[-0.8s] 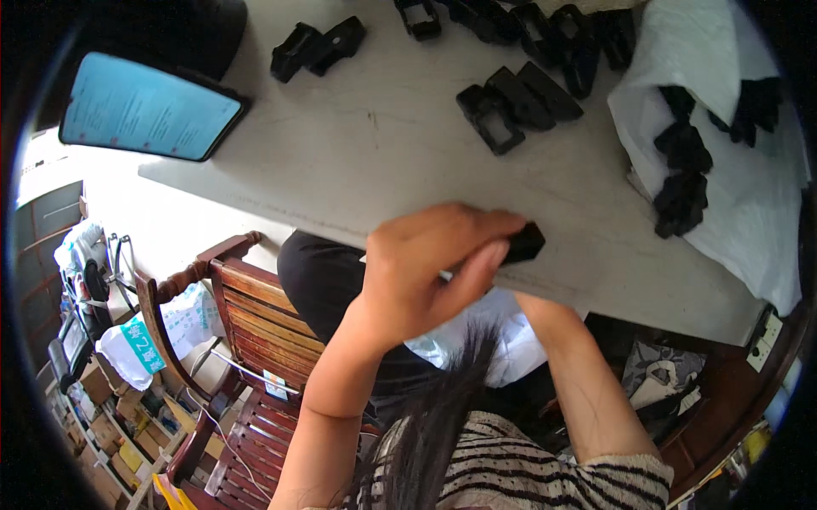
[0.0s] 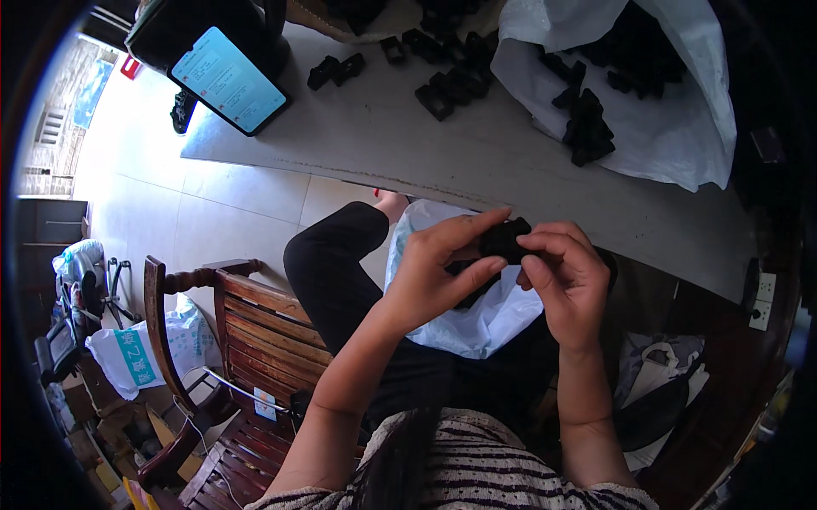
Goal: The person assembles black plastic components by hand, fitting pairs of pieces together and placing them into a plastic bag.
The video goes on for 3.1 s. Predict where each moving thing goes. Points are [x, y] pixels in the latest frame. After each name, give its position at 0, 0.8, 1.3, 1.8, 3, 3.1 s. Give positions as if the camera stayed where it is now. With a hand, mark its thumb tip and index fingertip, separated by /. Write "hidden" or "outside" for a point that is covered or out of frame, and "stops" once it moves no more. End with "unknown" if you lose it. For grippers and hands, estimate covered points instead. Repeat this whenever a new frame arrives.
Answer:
black plastic insert: [591, 153] [591, 153] [592, 167] [591, 193] [506, 280] [506, 280]
black plastic frame piece: hidden hidden [461, 149] [425, 166] [482, 279] [482, 279]
bunch of black plastic frame pieces: [457, 87] [475, 77] [480, 125] stops
left hand: [500, 264]/[504, 208] [484, 94]/[480, 40] [474, 155]/[485, 95] [424, 185]/[419, 170] [484, 301]/[487, 257] [483, 302]/[486, 259]
right hand: [528, 258]/[525, 243] [575, 212]/[580, 192] [592, 175]/[602, 160] [591, 206]/[594, 191] [502, 300]/[506, 270] [501, 302]/[506, 269]

